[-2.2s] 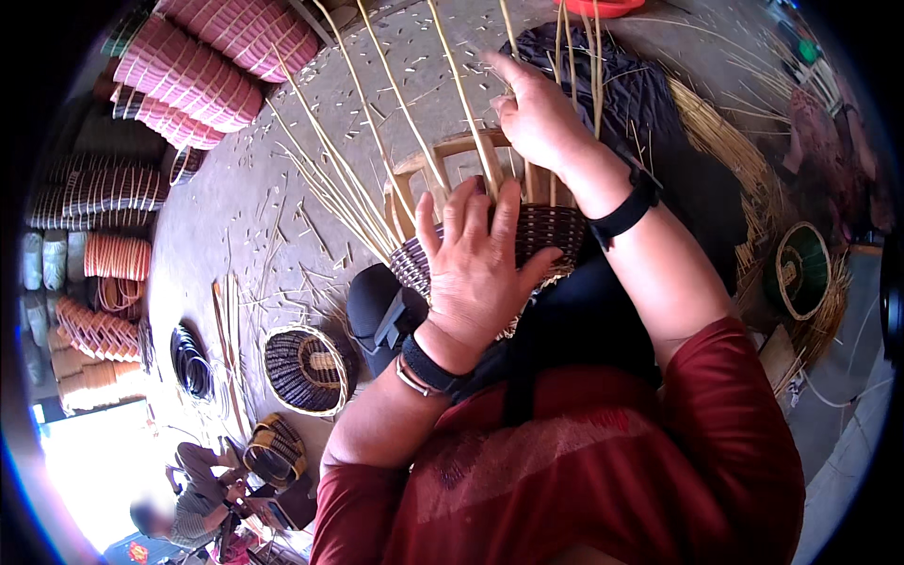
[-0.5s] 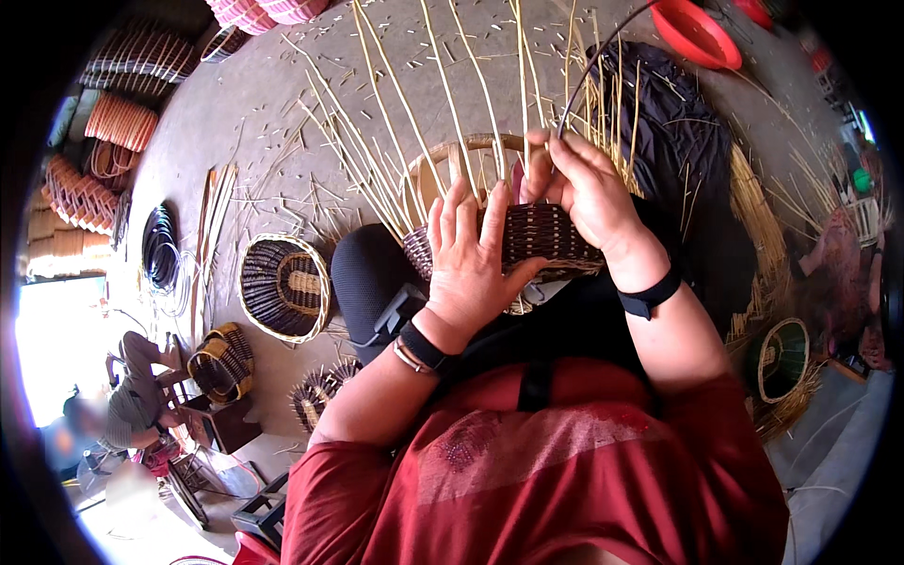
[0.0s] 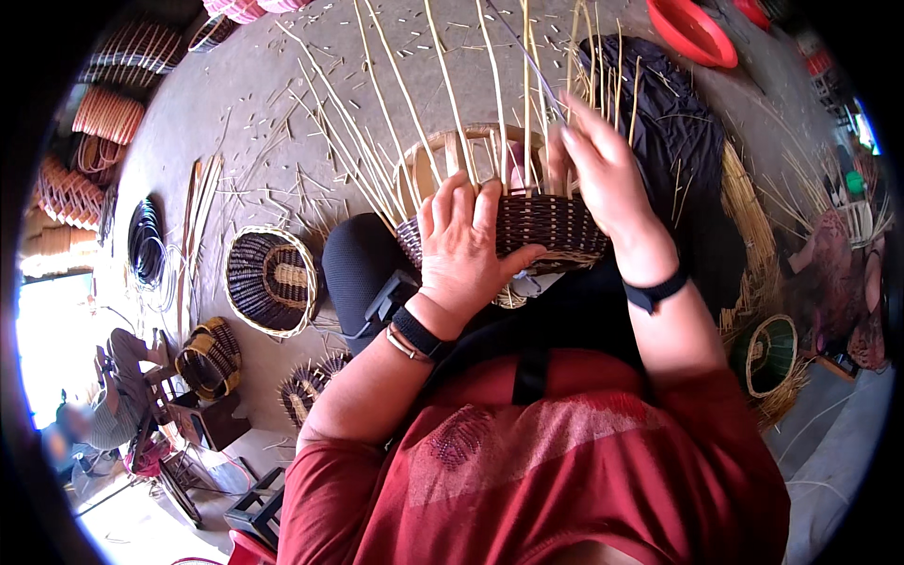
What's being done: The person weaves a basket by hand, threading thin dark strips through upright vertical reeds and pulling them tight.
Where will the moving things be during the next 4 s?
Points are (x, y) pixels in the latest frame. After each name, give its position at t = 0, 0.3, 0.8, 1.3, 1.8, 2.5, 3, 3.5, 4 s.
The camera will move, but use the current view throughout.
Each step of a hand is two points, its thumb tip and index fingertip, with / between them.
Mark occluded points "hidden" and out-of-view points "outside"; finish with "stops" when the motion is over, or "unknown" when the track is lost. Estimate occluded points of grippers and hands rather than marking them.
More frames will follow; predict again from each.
partly woven basket with upright reeds: (501, 219) (515, 207) (516, 206) (500, 226) (507, 222) (507, 227) (503, 215) (527, 226) (532, 222)
thin dark weaving strip: (544, 85) (566, 72) (635, 137) (598, 119) (583, 116) (569, 114) (641, 196) (624, 139) (613, 143)
left hand: (546, 257)/(507, 194) (571, 254)/(560, 175) (538, 266)/(551, 190) (504, 285)/(495, 223) (567, 275)/(549, 200) (566, 254)/(576, 211) (538, 268)/(564, 202) (579, 288)/(559, 190) (584, 258)/(567, 198)
right hand: (574, 142)/(571, 109) (578, 125)/(568, 112) (656, 147)/(644, 140) (599, 159)/(576, 134) (552, 120)/(549, 100) (583, 148)/(585, 119) (691, 164)/(686, 147) (639, 166)/(623, 151) (650, 121)/(677, 89)

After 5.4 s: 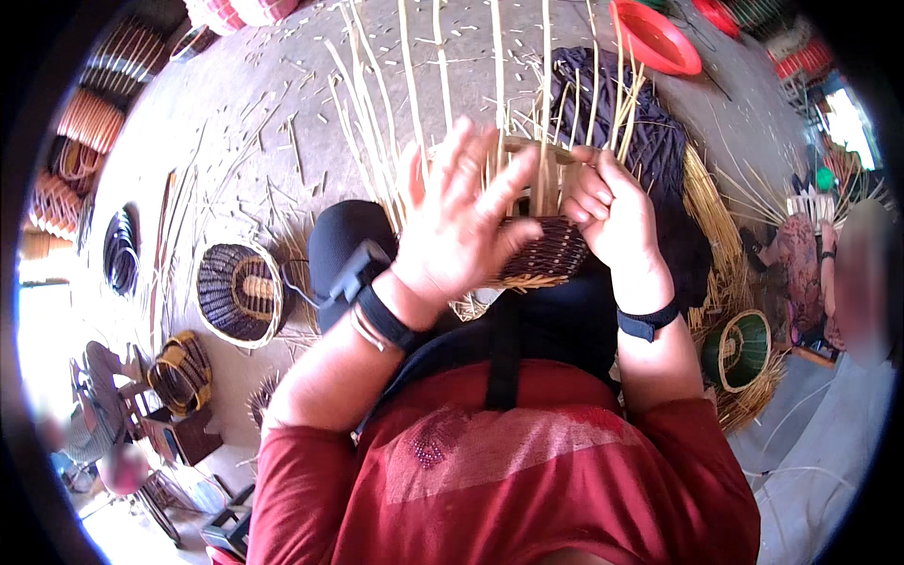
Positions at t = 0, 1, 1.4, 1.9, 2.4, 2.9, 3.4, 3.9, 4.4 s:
partly woven basket with upright reeds: (494, 229) (501, 222) (488, 216) (446, 216) (451, 215) (465, 212) (457, 215) (464, 213) (465, 215)
thin dark weaving strip: (579, 162) (569, 108) (624, 218) (514, 122) (451, 77) (465, 116) (549, 202) (534, 124) hidden
left hand: (546, 244)/(537, 165) (575, 263)/(583, 223) (566, 233)/(566, 208) (395, 217)/(377, 190) (513, 231)/(473, 174) (501, 232)/(472, 183) (493, 231)/(465, 185) (522, 234)/(522, 190) (538, 235)/(547, 202)
right hand: (620, 162)/(587, 162) (580, 143)/(581, 119) (692, 191)/(660, 154) (524, 139)/(490, 136) (477, 115)/(467, 80) (507, 120)/(507, 89) (570, 208)/(555, 199) (546, 128)/(586, 86) (552, 150)/(547, 125)

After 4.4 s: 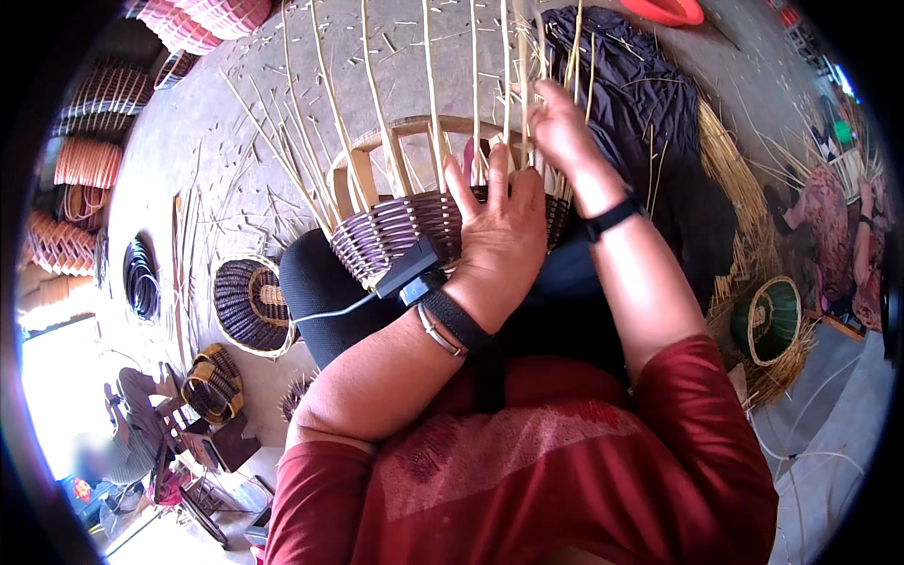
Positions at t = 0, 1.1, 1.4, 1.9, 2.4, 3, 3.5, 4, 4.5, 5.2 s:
partly woven basket with upright reeds: (449, 212) (428, 229) (435, 226) (446, 217) (457, 206) (453, 214) (466, 204) (481, 190) (465, 190) (432, 232)
thin dark weaving strip: hidden (504, 114) (447, 27) (535, 88) (656, 116) (581, 124) (547, 164) (598, 187) (586, 48) (441, 124)
left hand: (532, 224)/(539, 186) (493, 238)/(471, 180) (520, 237)/(478, 174) (554, 241)/(543, 181) (566, 185)/(540, 157) (444, 190)/(418, 132) (510, 228)/(480, 180) (512, 207)/(495, 132) (557, 234)/(555, 177) (378, 223)/(351, 193)
right hand: (541, 124)/(533, 97) (524, 131)/(496, 126) (487, 90)/(479, 29) (553, 102)/(545, 88) (671, 153)/(627, 110) (600, 143)/(562, 136) (647, 110)/(659, 54) (637, 176)/(622, 158) (602, 89)/(643, 55) (479, 146)/(442, 154)

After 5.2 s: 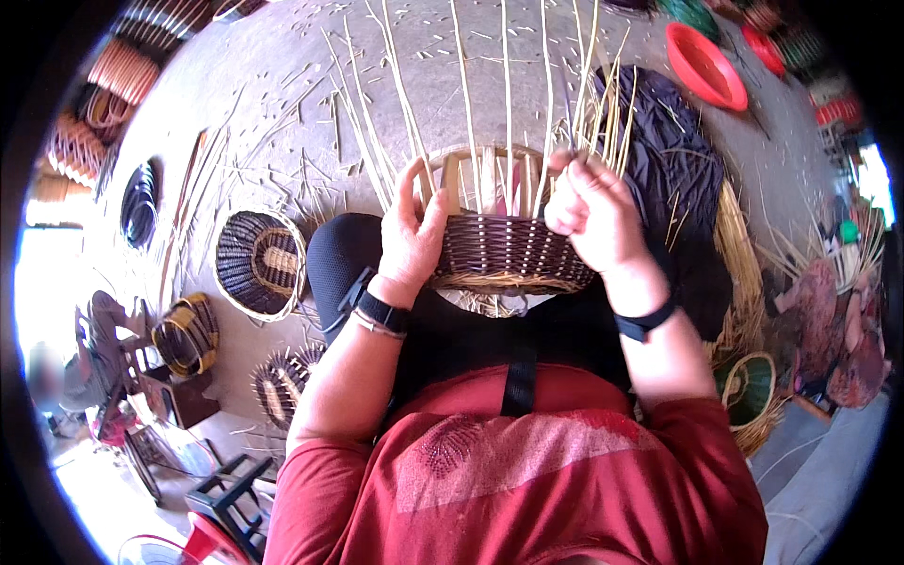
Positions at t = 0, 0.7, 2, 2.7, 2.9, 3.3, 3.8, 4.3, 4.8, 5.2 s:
partly woven basket with upright reeds: (501, 233) (492, 236) (513, 220) (483, 241) (488, 240) (508, 235) (510, 234) (519, 230) (526, 220) (516, 243)
thin dark weaving strip: (572, 141) (504, 163) (658, 138) (496, 177) (570, 132) (598, 223) (584, 203) (612, 159) (667, 152) (602, 153)
left hand: (454, 209)/(432, 174) (539, 256)/(511, 195) (558, 200)/(535, 196) (537, 271)/(498, 213) (531, 259)/(502, 220) (534, 256)/(513, 199) (563, 274)/(555, 219) (594, 270)/(597, 230) (552, 194)/(550, 195) (507, 236)/(490, 189)
right hand: (597, 170)/(564, 166) (507, 117)/(500, 90) (682, 177)/(638, 152) (499, 132)/(497, 122) (570, 162)/(573, 130) (629, 211)/(613, 203) (607, 162)/(620, 130) (616, 171)/(634, 140) (667, 195)/(626, 169) (612, 182)/(585, 169)

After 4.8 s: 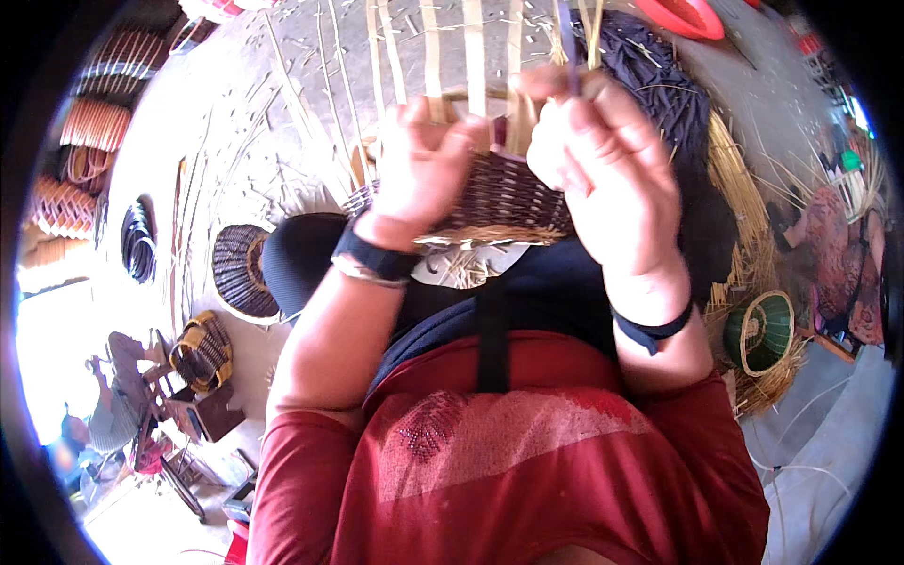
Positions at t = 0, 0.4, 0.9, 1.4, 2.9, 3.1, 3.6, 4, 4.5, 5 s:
partly woven basket with upright reeds: (466, 181) (458, 206) (464, 200) (489, 194) (447, 200) (434, 195) (443, 196) (451, 193) (450, 202) (429, 201)
thin dark weaving strip: (572, 71) (526, 95) (519, 147) hidden (476, 106) (514, 122) (528, 73) (546, 92) (554, 118) hidden
left hand: (488, 149)/(489, 151) (450, 201)/(420, 157) (507, 226)/(475, 172) (558, 219)/(556, 171) (415, 198)/(410, 189) (465, 218)/(455, 174) (486, 220)/(473, 180) (521, 213)/(534, 163) (539, 217)/(538, 191) (544, 206)/(541, 183)
right hand: (582, 120)/(527, 102) (542, 123)/(511, 116) (546, 97)/(563, 42) (568, 82)/(590, 40) (501, 132)/(472, 139) (523, 136)/(502, 139) (528, 117)/(542, 66) (560, 111)/(552, 94) (582, 120)/(568, 105) (571, 112)/(558, 102)

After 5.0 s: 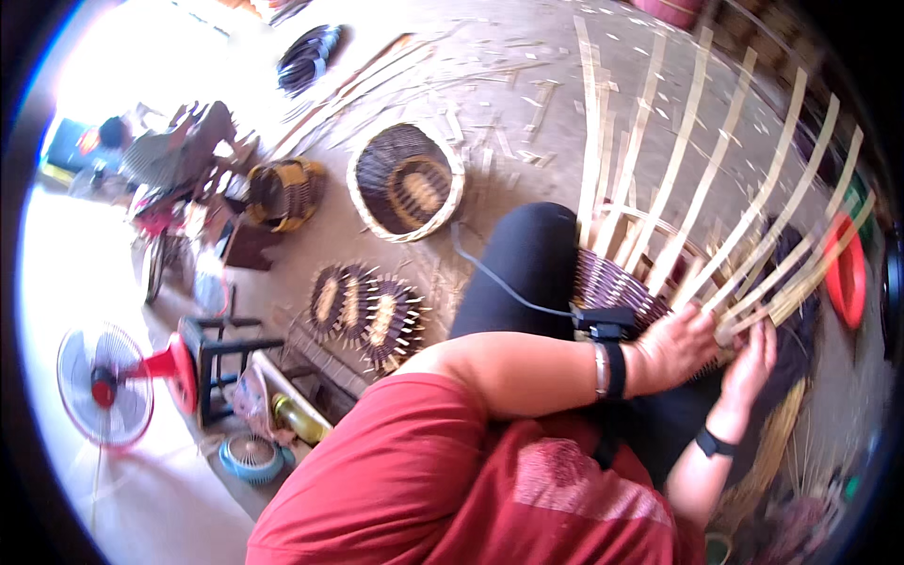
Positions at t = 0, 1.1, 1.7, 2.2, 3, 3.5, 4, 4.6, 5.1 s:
partly woven basket with upright reeds: (643, 290) (634, 281) (644, 275) (639, 281) (643, 297) (643, 291) (644, 312) (646, 319) (657, 314)
thin dark weaving strip: hidden hidden hidden hidden (735, 329) (731, 350) (729, 331) (734, 316) hidden
left hand: (708, 372)/(719, 355) (713, 371)/(729, 350) (730, 423)/(731, 411) (690, 389)/(710, 367) (697, 363)/(712, 342) (711, 347)/(701, 336) (700, 309)/(675, 313) (689, 292)/(662, 300) (693, 277)/(712, 254)
right hand: (771, 327)/(769, 310) (772, 292)/(767, 278) (793, 224)/(780, 208) (773, 284)/(759, 276) (774, 335)/(769, 324) (765, 354)/(757, 337) (755, 340)/(741, 323) (759, 331)/(741, 315) (755, 332)/(739, 313)

